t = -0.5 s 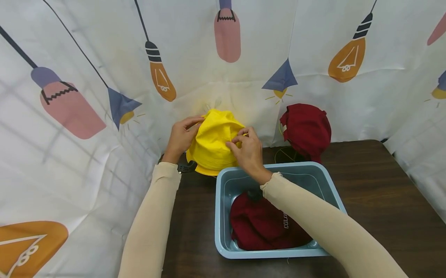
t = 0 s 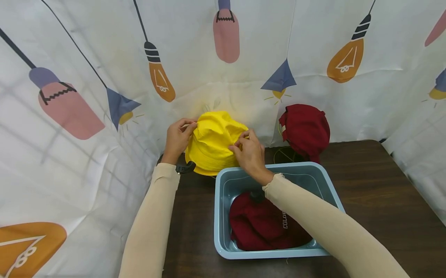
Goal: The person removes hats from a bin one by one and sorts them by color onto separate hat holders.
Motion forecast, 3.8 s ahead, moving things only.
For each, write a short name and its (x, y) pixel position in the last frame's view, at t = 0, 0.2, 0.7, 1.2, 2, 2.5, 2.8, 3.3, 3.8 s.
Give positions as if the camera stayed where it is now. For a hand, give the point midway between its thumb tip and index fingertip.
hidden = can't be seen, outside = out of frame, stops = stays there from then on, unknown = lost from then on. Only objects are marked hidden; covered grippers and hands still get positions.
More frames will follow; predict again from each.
left hand: (189, 124) (187, 125) (186, 123) (194, 135) (184, 150) (202, 181) (211, 190) stops
right hand: (225, 148) (225, 152) (229, 137) (231, 137) (232, 154) (233, 197) (235, 213) (240, 220) (243, 217)

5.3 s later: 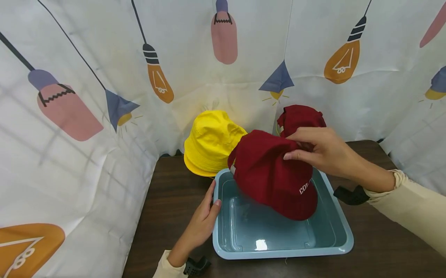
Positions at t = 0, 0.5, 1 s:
maroon cap with Colorado lettering: (273, 173) (303, 119) (310, 108)
right hand: (281, 155) (321, 96) (320, 84)

